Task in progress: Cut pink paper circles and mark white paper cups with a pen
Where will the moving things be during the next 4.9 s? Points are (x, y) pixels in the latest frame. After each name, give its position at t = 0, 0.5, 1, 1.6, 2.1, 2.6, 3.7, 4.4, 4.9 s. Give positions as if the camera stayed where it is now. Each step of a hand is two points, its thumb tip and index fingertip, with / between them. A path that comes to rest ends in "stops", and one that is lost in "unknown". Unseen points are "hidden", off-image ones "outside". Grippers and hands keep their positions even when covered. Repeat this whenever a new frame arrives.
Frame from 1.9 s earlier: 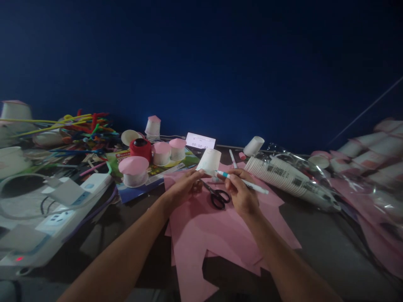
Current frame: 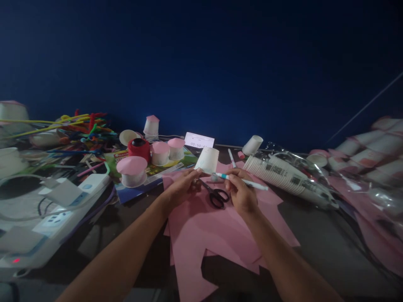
white paper cup: (207, 161) (207, 161) (211, 165) (220, 174) (219, 174) (217, 170) (209, 165) stops
left hand: (201, 167)/(205, 175) (201, 167)/(205, 175) (206, 173)/(214, 180) (210, 179)/(216, 178) (216, 186)/(218, 179) (213, 182)/(213, 174) (207, 174)/(207, 169) stops
right hand: (230, 175)/(227, 176) (228, 175)/(225, 176) (233, 167)/(229, 162) (226, 172)/(232, 162) (226, 171)/(231, 163) unknown

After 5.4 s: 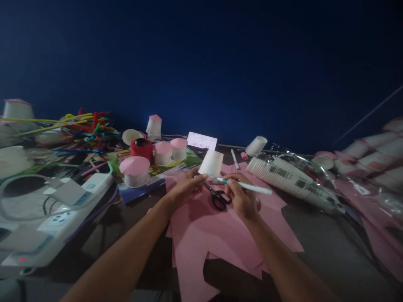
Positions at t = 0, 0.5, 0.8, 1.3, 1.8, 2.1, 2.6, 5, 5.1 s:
white paper cup: (212, 164) (211, 165) (210, 164) (210, 166) (209, 165) (210, 165) (209, 166) (229, 171) (232, 169)
white marker pen with teal band: (244, 185) (245, 185) (243, 185) (243, 184) (242, 185) (248, 183) (247, 184) (252, 176) (254, 173)
left hand: (210, 175)/(208, 171) (208, 175)/(207, 172) (208, 174)/(206, 172) (208, 175)/(207, 173) (208, 175)/(205, 174) (207, 174)/(206, 173) (207, 174)/(206, 174) (207, 174)/(207, 173) (201, 172)/(202, 174)
right hand: (230, 180)/(225, 181) (231, 179)/(226, 180) (229, 179)/(225, 181) (230, 178)/(225, 179) (228, 178)/(225, 180) (233, 177)/(230, 179) (234, 176)/(230, 178) (241, 169)/(246, 161) (244, 168)/(250, 160)

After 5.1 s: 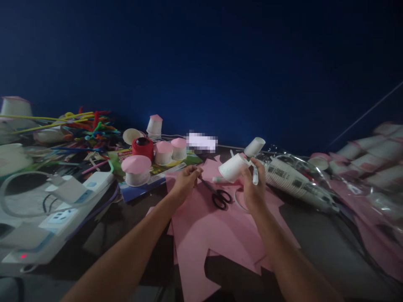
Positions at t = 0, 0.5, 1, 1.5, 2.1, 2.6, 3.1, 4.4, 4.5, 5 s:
white paper cup: (232, 168) (228, 170) (225, 166) (218, 158) (212, 160) (199, 178) (197, 186) (200, 188) stops
white marker pen with teal band: (254, 172) (251, 176) (250, 172) (238, 159) (234, 162) (226, 181) (218, 188) (259, 174) (265, 169) (244, 176)
pink paper circle cone: hidden hidden hidden hidden hidden hidden hidden (246, 166) (240, 165) (217, 176)
left hand: (202, 170)/(203, 172) (204, 181)/(210, 183) (205, 186)/(208, 186) (205, 186)/(208, 187) (201, 183)/(207, 177) (191, 173)/(195, 165) (191, 172)/(196, 170) (189, 166)/(193, 164) (192, 165)/(195, 163) (222, 197)/(213, 157)
right hand: (244, 167)/(249, 159) (241, 168)/(247, 160) (238, 164)/(245, 158) (228, 154)/(235, 149) (223, 157)/(230, 150) (214, 175)/(218, 164) (207, 185)/(210, 171) (248, 168)/(252, 158) (250, 165)/(255, 156) (229, 172)/(233, 163)

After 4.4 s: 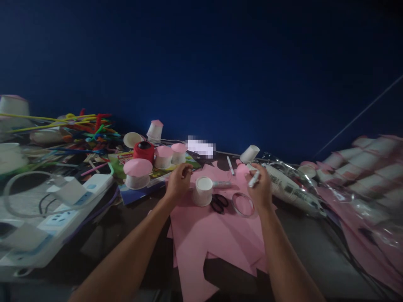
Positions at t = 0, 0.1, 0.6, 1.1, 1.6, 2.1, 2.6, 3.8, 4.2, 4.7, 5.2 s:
white paper cup: (203, 191) (203, 191) (203, 191) (204, 194) (205, 196) (206, 197) (204, 198) (200, 196) (201, 195) (201, 186) (199, 180)
white marker pen with teal band: (254, 179) (260, 174) (241, 180) (235, 181) (241, 178) (239, 181) (221, 187) (240, 183) (237, 183) stops
pink paper circle cone: (242, 171) (236, 170) (216, 180) (216, 180) (208, 180) (210, 184) (203, 186) (198, 185) (199, 185) (202, 202) (202, 202)
left hand: (190, 170)/(193, 168) (192, 169)/(195, 167) (221, 200)/(213, 162) (220, 201)/(217, 167) (213, 190)/(209, 167) (208, 196)/(209, 173) (203, 199)/(202, 172) (204, 197)/(204, 182) (203, 198)/(202, 183) (204, 197)/(202, 179) (197, 192)/(197, 170)
right hand: (245, 173)/(248, 164) (247, 170)/(251, 162) (228, 176)/(231, 168) (223, 177)/(226, 170) (230, 174)/(233, 167) (226, 178)/(229, 167) (208, 186)/(210, 172) (238, 184)/(239, 168) (238, 184)/(235, 170) (232, 187)/(227, 171) (232, 183)/(231, 169)

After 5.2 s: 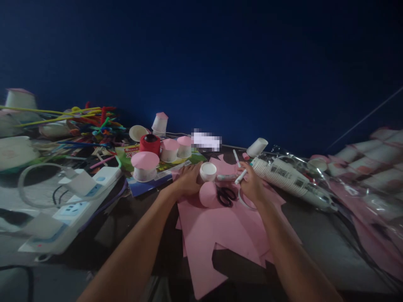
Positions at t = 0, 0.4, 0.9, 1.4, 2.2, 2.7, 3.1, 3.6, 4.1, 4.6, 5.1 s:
white paper cup: (208, 174) (213, 173) (213, 173) (213, 173) (213, 173) (213, 173) (213, 173) (213, 173) (209, 173) (200, 165) (206, 172)
white marker pen with teal band: (241, 176) (244, 174) (250, 172) (247, 171) (247, 174) (245, 174) (246, 175) (258, 165) (230, 161) (211, 158) (211, 158)
small white pen cap: hidden hidden (193, 168) (212, 171) (217, 173) (220, 177) (223, 175) (235, 159) hidden hidden hidden
pink and white glue stick: (226, 178) (226, 178) (226, 178) (226, 178) (226, 178) (226, 178) (226, 178) (226, 178) (226, 178) (227, 179) (237, 167)
left hand: (204, 186)/(203, 164) (191, 182)/(194, 177) (191, 163)/(193, 159) (212, 170)/(210, 170) (218, 174)/(217, 171) (222, 176)/(220, 179) (220, 174)/(220, 177) (216, 163)/(215, 162) (213, 184)/(205, 159) (205, 170)/(200, 157) (210, 177)/(207, 162)
right hand: (239, 177)/(238, 162) (241, 174)/(242, 160) (246, 167)/(249, 156) (249, 165)/(243, 167) (243, 171)/(239, 173) (239, 171)/(236, 175) (240, 171)/(238, 175) (258, 161)/(253, 164) (241, 178)/(240, 163) (226, 181)/(222, 180) (235, 172)/(233, 166)

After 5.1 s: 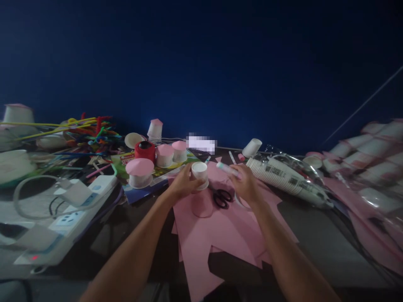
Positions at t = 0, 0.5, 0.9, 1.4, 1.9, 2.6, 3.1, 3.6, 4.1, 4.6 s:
pink and white glue stick: (229, 169) (240, 164) (234, 162) (226, 154) (198, 157) (192, 157) (198, 158) (194, 157) (199, 158) (192, 159)
left hand: (204, 180)/(201, 166) (207, 184)/(204, 169) (205, 185)/(204, 171) stops
right hand: (229, 174)/(228, 168) (250, 161)/(244, 154) (242, 173)/(240, 156) (231, 145)/(226, 152) (204, 152)/(205, 159) (195, 159)/(197, 163) (199, 161)/(204, 165) (196, 160)/(198, 162) (202, 161)/(205, 164) (197, 162)/(198, 166)

